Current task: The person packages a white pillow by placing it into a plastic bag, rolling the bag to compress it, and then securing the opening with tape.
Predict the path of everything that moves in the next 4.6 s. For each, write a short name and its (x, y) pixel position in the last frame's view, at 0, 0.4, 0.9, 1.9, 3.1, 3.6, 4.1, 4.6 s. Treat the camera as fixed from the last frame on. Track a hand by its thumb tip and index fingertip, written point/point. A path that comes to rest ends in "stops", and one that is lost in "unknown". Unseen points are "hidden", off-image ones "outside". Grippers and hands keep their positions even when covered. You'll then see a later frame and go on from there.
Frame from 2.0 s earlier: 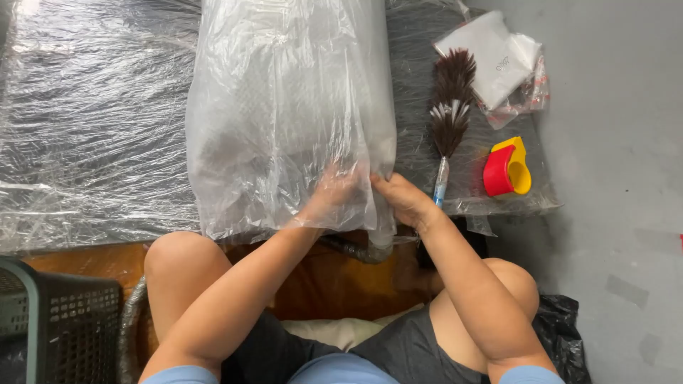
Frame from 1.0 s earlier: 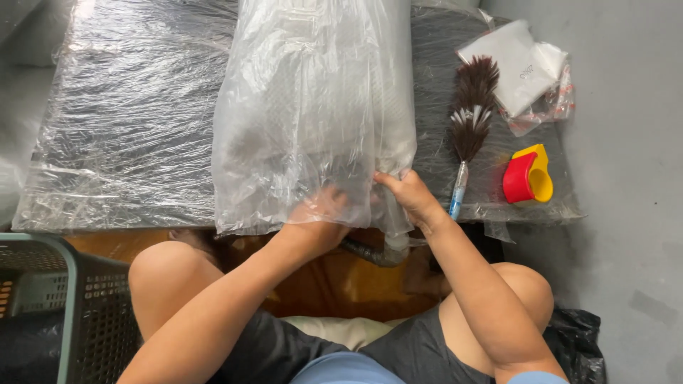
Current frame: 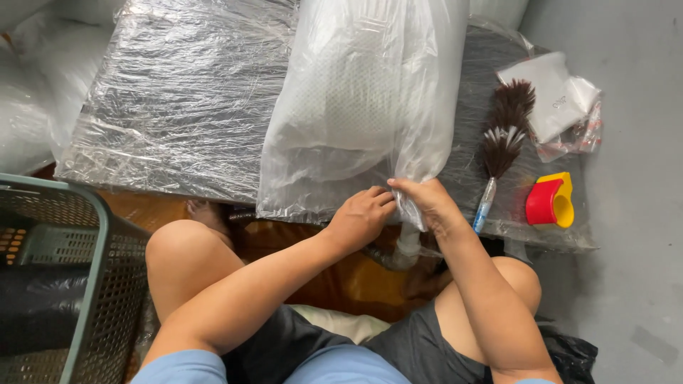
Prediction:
white pillow in clear plastic bag: (369, 87) (371, 90) (372, 90) (373, 83) (379, 69) (377, 68) (379, 58) (380, 53)
grey vacuum hose: (382, 257) (382, 257) (382, 257) (382, 257) (382, 257) (382, 257) (358, 248) (364, 262)
left hand: (388, 210)/(389, 210) (375, 244)/(373, 226) (341, 218)/(340, 191) (339, 159)/(330, 139) (317, 151)/(267, 143) (329, 166)/(326, 165) (352, 176)/(343, 167) (357, 183)/(350, 180)
right hand: (389, 188)/(399, 176) (402, 181)/(406, 172) (399, 180)/(407, 167) (397, 181)/(400, 175) (392, 179)/(403, 162) (389, 177)/(400, 160) (378, 177)/(383, 169) (357, 159)/(362, 159)

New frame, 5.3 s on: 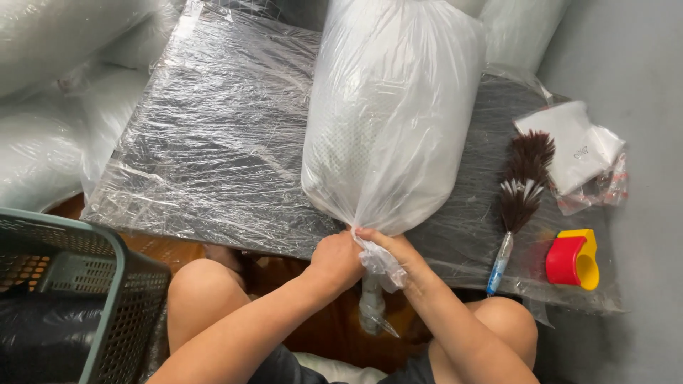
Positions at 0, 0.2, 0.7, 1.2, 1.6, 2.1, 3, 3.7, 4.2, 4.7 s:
white pillow in clear plastic bag: (392, 112) (392, 114) (390, 114) (392, 114) (393, 111) (396, 111) (395, 131) (371, 177) (339, 204) (333, 224)
grey vacuum hose: (370, 315) (371, 314) (371, 315) (367, 322) (373, 322) (367, 318) (367, 328) (347, 351) (345, 360) (337, 378)
left hand: (366, 252)/(359, 249) (362, 253)/(352, 255) (361, 221)/(333, 233) (357, 252)/(352, 236) (374, 263)/(354, 234) (352, 197)/(288, 158) (373, 205)/(318, 163) (218, 277)/(217, 248) outside outside
right hand: (353, 227)/(369, 217) (356, 229)/(366, 221) (355, 233)/(362, 224) (359, 222)/(366, 214) (349, 225)/(346, 228) (351, 221)/(357, 213) (348, 242)/(356, 231) (359, 238)/(368, 241) (360, 235)/(369, 238) (353, 240)/(365, 244)

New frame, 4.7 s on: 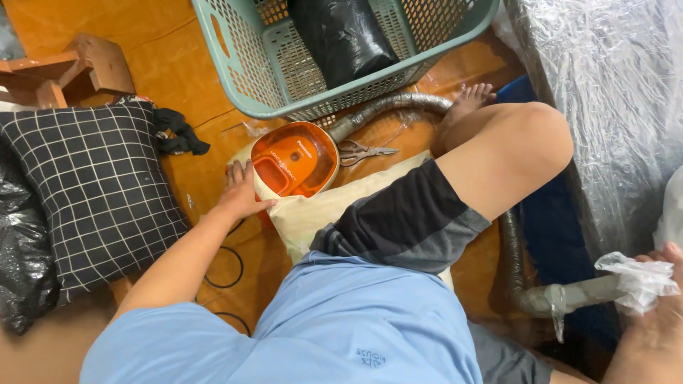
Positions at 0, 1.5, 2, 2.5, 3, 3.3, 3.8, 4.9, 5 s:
white pillow in clear plastic bag: (672, 213) outside outside outside outside outside outside outside outside
grey vacuum hose: (520, 290) (558, 328) hidden hidden hidden hidden hidden hidden hidden
left hand: (276, 204)/(247, 160) outside outside outside outside outside outside outside outside
right hand: (668, 244)/(668, 258) (633, 260)/(633, 263) (599, 263)/(600, 264) (599, 258)/(588, 259) (587, 258)/(587, 267) (590, 258)/(589, 269) (588, 259)/(587, 267) (585, 259)/(584, 269) (584, 258)/(583, 272)

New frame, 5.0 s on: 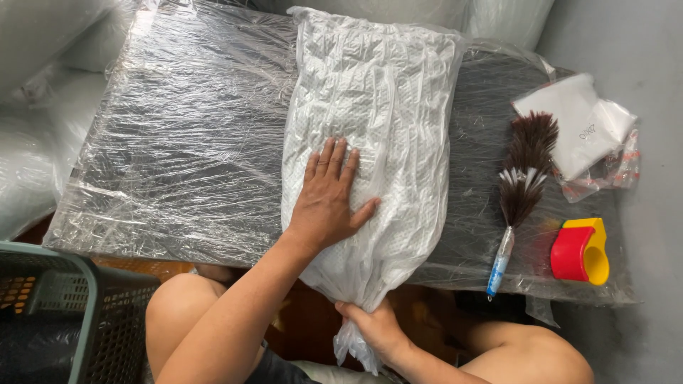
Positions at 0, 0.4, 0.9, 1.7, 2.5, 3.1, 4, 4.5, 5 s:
right hand: (339, 305)/(349, 315) (339, 304)/(348, 307) (339, 304)/(347, 307) (339, 303)/(344, 301) (339, 304)/(346, 303) (338, 306)/(342, 296) (338, 300)/(341, 285) stops

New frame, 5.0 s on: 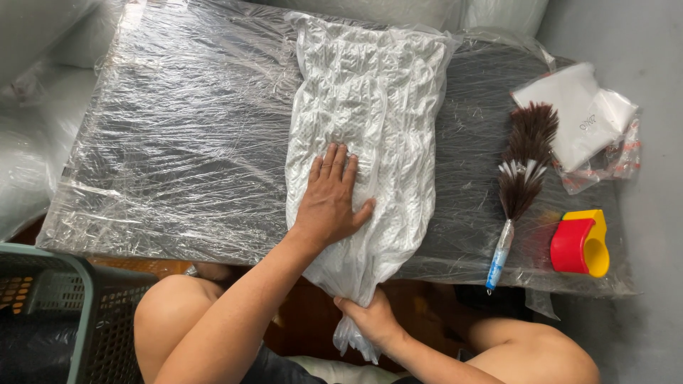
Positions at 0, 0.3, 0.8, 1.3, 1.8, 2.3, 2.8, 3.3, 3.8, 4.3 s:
right hand: (337, 298)/(339, 284) (337, 298)/(340, 289) (337, 298)/(340, 284) (337, 297)/(339, 284) (338, 297)/(339, 284) (337, 297)/(338, 284) (338, 298)/(339, 287) (338, 298)/(339, 285) (337, 298)/(339, 290) (343, 313)/(349, 312)

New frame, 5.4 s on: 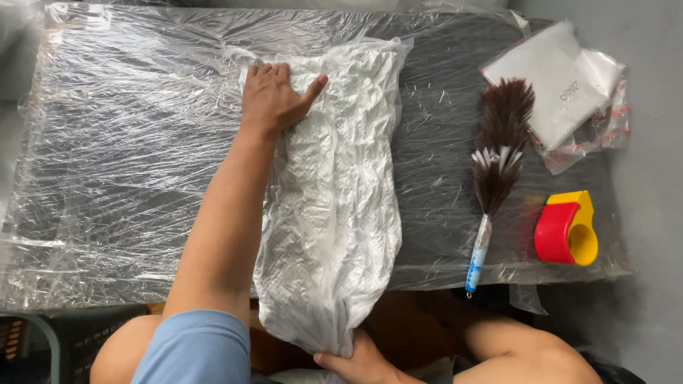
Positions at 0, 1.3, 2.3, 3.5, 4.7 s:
white pillow in clear plastic bag: (329, 192) (336, 186) (325, 191) (327, 198) (321, 181)
left hand: (326, 76)/(286, 68) (394, 80)/(354, 52) (296, 53)/(275, 68) (261, 191)/(235, 194) (359, 246)/(343, 195)
right hand: (318, 358)/(326, 330) (316, 354)/(333, 312) (316, 362)/(335, 318) (316, 360)/(325, 350) (310, 329)/(315, 313)

